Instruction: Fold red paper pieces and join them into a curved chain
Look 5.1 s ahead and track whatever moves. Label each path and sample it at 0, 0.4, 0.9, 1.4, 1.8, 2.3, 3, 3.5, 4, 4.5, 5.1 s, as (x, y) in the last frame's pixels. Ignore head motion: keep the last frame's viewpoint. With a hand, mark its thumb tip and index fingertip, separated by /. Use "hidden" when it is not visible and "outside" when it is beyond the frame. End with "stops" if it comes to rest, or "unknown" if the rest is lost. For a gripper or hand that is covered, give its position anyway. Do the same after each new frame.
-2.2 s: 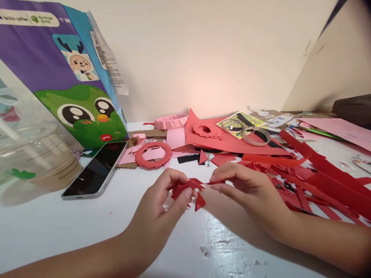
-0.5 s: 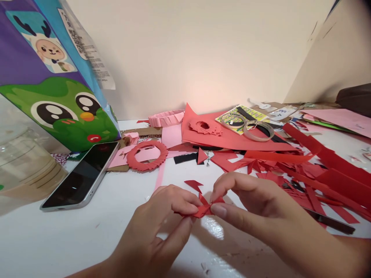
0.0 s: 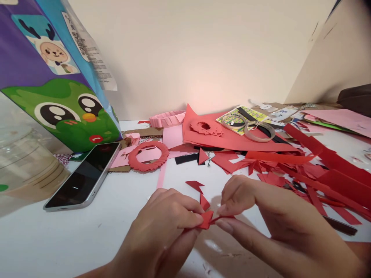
curved red paper chain: (200, 219) (186, 222) (182, 208) (180, 210) (187, 211) (186, 215) (179, 206) (176, 200) (172, 208) (180, 206) (180, 199)
folded red paper piece: (221, 218) (216, 221) (209, 205) (209, 204) (210, 213) (210, 220) (208, 210) (212, 208) (207, 203) (203, 200) (214, 189)
left hand: (190, 225)/(208, 234) (195, 217)/(202, 225) (189, 201)/(194, 212) (192, 204)/(203, 208) (191, 205)/(207, 208) (196, 210)/(211, 209) (190, 194)/(198, 196) (194, 194)/(194, 194) (181, 180)/(180, 192) (182, 181)/(186, 185) (182, 186)/(186, 193)
right hand: (218, 217)/(230, 227) (220, 222)/(224, 240) (207, 206)/(212, 214) (211, 203)/(213, 212) (211, 210)/(213, 223) (202, 213)/(217, 227) (195, 209)/(215, 224) (201, 194)/(213, 212) unknown

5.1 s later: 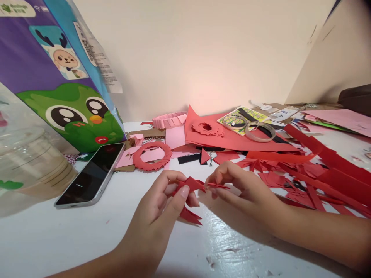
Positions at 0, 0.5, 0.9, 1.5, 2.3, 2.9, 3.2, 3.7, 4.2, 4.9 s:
curved red paper chain: (184, 195) (186, 194) (186, 192) (198, 210) (199, 211) (199, 208) (200, 209) (199, 208) (185, 205) (186, 204)
folded red paper piece: (217, 186) (217, 194) (217, 185) (223, 207) (224, 210) (225, 209) (224, 208) (219, 207) (218, 200) (217, 207)
left hand: (187, 183)/(191, 190) (188, 184)/(192, 190) (188, 187)/(191, 192) (194, 212)/(201, 215) (195, 212)/(203, 215) (193, 210)/(200, 213) (194, 212)/(202, 215) (195, 210)/(205, 214) (198, 201)/(201, 195) (198, 195)/(201, 196)
right hand: (216, 188)/(218, 191) (213, 193)/(223, 200) (216, 187)/(217, 185) (231, 210)/(229, 216) (230, 211)/(227, 222) (231, 211)/(228, 217) (230, 208)/(226, 215) (228, 208)/(225, 219) (215, 195)/(219, 206) (209, 199)/(224, 215)

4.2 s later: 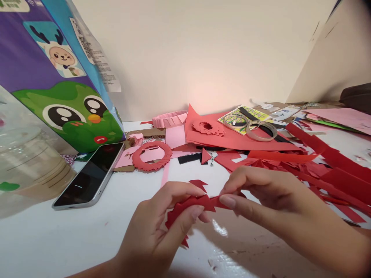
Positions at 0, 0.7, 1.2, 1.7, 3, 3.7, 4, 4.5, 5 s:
curved red paper chain: (185, 207) (186, 206) (187, 203) (188, 203) (196, 203) (206, 228) (206, 235) (202, 245) (203, 257)
folded red paper piece: (220, 202) (219, 209) (217, 205) (219, 211) (219, 207) hidden hidden hidden hidden
left hand: (199, 202)/(203, 197) (199, 196)/(202, 198) (195, 193)/(198, 196) (193, 191)/(197, 195) (197, 193)/(193, 212) (203, 227)/(213, 217) (191, 225)/(213, 218) (197, 223)/(205, 200) (192, 226)/(204, 203)
right hand: (217, 196)/(221, 208) (211, 201)/(226, 217) (207, 204)/(218, 216) (206, 212)/(222, 223) (206, 200)/(218, 212) (239, 214)/(227, 238) (244, 206)/(232, 231) (240, 209)/(234, 230) (248, 228)/(238, 242)

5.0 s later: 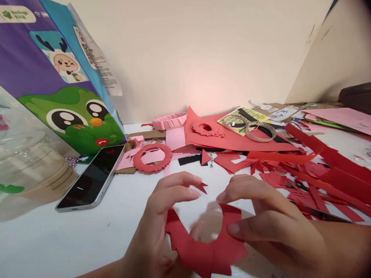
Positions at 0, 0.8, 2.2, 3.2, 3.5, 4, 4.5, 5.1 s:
curved red paper chain: (203, 255) (202, 207) (189, 196) (198, 217) (202, 222) stops
folded red paper piece: (201, 187) (201, 187) (223, 190) (222, 217) (222, 222) (220, 225) (223, 226) (222, 227)
left hand: (193, 226)/(203, 203) (193, 205)/(205, 204) (186, 194)/(196, 193) (201, 214)/(199, 220) (196, 218)/(197, 231) (200, 219)/(202, 230) (202, 217)/(201, 227) (201, 218)/(199, 227)
right hand: (246, 226)/(237, 241) (218, 204)/(212, 186) (227, 192)/(226, 193) (237, 226)/(226, 227) (259, 247)/(227, 231) unknown

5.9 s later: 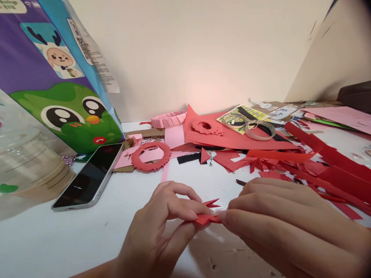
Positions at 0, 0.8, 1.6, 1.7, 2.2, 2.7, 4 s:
curved red paper chain: (202, 219) (192, 217) (186, 214) (188, 215) (177, 213) (176, 217) (175, 225)
folded red paper piece: (216, 219) (223, 209) (213, 207) (213, 211) hidden hidden hidden
left hand: (195, 215)/(202, 227) (196, 198)/(195, 197) (189, 195)/(195, 204) (187, 194)/(192, 199) (167, 163)/(164, 145) (116, 159)/(112, 154) (71, 192)/(6, 248)
right hand: (256, 249)/(223, 231) (212, 205)/(220, 218) (204, 215)/(226, 226) (201, 220)/(224, 228) (203, 199)/(218, 210) (202, 202)/(217, 214) (199, 208)/(216, 221)

